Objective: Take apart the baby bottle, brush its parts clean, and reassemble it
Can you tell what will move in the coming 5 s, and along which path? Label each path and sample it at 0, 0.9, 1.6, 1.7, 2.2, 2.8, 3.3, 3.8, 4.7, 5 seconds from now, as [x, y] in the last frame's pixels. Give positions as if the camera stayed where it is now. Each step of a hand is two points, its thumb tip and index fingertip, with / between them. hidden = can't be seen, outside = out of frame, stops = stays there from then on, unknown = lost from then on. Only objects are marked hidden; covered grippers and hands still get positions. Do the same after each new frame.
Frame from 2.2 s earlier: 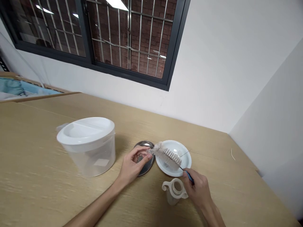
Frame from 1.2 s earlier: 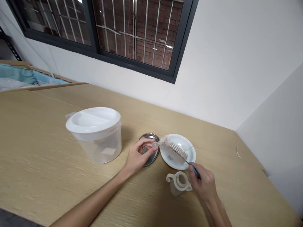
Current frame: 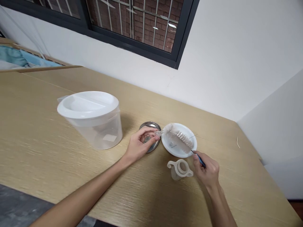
left hand: [159, 137]/[157, 131] [159, 135]/[156, 131] [152, 132]/[151, 129] [153, 133]/[152, 130] stops

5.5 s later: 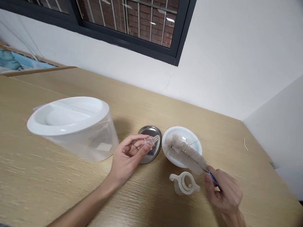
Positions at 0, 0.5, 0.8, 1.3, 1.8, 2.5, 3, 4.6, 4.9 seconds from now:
large bottle brush with blue handle: [194, 161] [191, 162] [188, 163] [196, 154] [193, 155] [192, 160] [194, 160] [206, 152] [190, 167]
clear silicone nipple: [151, 141] [152, 142] [154, 146] [158, 150] [159, 151] [159, 150] [158, 152] hidden [151, 156]
left hand: [150, 144]/[148, 138] [152, 145]/[148, 139] [155, 149]/[153, 142] [158, 154]/[157, 145] [157, 154]/[158, 146] [156, 152]/[155, 144] [156, 154]/[152, 147] [168, 194]/[171, 201] [159, 160]/[157, 148]
right hand: [208, 175]/[206, 169] [205, 175]/[204, 169] [204, 175]/[203, 169] [207, 170]/[205, 164] [204, 171]/[201, 165] [206, 174]/[204, 168] [208, 175]/[206, 169] [216, 167]/[214, 163] [208, 176]/[206, 170]

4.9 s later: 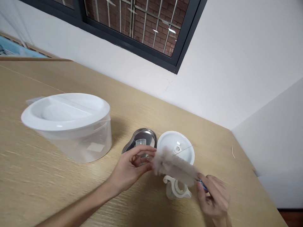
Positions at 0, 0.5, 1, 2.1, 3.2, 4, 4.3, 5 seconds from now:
large bottle brush with blue handle: [183, 172] [189, 164] [183, 169] [219, 153] [221, 150] [216, 147] [214, 147] [212, 148]
clear silicone nipple: [148, 158] [152, 155] [151, 153] [138, 159] stops
white screw collar ring: [178, 149] [178, 149] [178, 149] [178, 149] [178, 149] [174, 149] [177, 151] [185, 137]
left hand: [155, 163]/[154, 151] [153, 156]/[150, 152] [155, 155]/[151, 148] [144, 145]/[139, 149] [172, 154]/[174, 147] [174, 151]/[183, 148] [175, 157]/[182, 151] [184, 143]/[185, 133]
right hand: [200, 181]/[199, 175] [199, 180]/[198, 172] [198, 184]/[197, 175] [224, 173]/[222, 169] [225, 166]/[222, 165] [221, 165]/[218, 163] [221, 166]/[218, 164] [217, 166]/[215, 163]

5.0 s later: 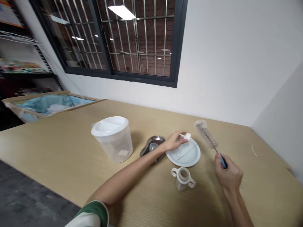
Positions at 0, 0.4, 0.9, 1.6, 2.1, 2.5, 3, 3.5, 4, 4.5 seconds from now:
large bottle brush with blue handle: [211, 141] [202, 144] [192, 146] [191, 147] [192, 146] [188, 151] [197, 145] [198, 145] [216, 148] [209, 149]
white screw collar ring: [187, 136] [176, 137] [170, 141] [161, 139] [161, 140] [162, 144] [150, 143] [148, 155] stops
left hand: [187, 141]/[188, 133] [176, 142]/[174, 129] [168, 146]/[170, 137] [158, 138]/[163, 138] [159, 141]/[162, 140] [163, 151]/[163, 137] [151, 147]/[152, 139] [146, 158]/[149, 151] [162, 142]/[158, 144] [189, 147]/[186, 138]
right hand: [218, 156]/[217, 156] [209, 158]/[207, 154] [201, 160]/[199, 155] [200, 161]/[198, 156] [199, 162]/[198, 156] [197, 164]/[195, 158] [207, 159]/[205, 156] [209, 159]/[206, 158] [219, 157]/[219, 159] [211, 150]/[213, 151]

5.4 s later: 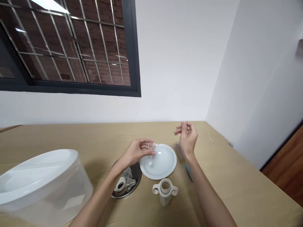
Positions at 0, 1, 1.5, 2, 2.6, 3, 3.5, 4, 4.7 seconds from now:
bottle straw with round disc top: [151, 150] [141, 140] [139, 139] [140, 140] [139, 141] [139, 144] [130, 141] [129, 139] [135, 139]
thin wire straw brush: [170, 136] [136, 131] [111, 131] [121, 129] [117, 131] [72, 138] outside [18, 136] [84, 133]
left hand: [156, 153]/[154, 144] [146, 142]/[147, 136] [143, 145]/[143, 136] [144, 145]/[145, 136] [144, 146]/[146, 136] [144, 149]/[147, 138] [137, 145]/[141, 132] [136, 142]/[140, 130] [139, 143]/[143, 131]
right hand: [183, 123]/[180, 126] [146, 123]/[145, 127] [161, 112]/[159, 115] [163, 113]/[161, 116] [159, 118]/[156, 121] [149, 116]/[147, 117] [145, 104]/[148, 108] [142, 111]/[137, 114] [144, 124]/[132, 125]

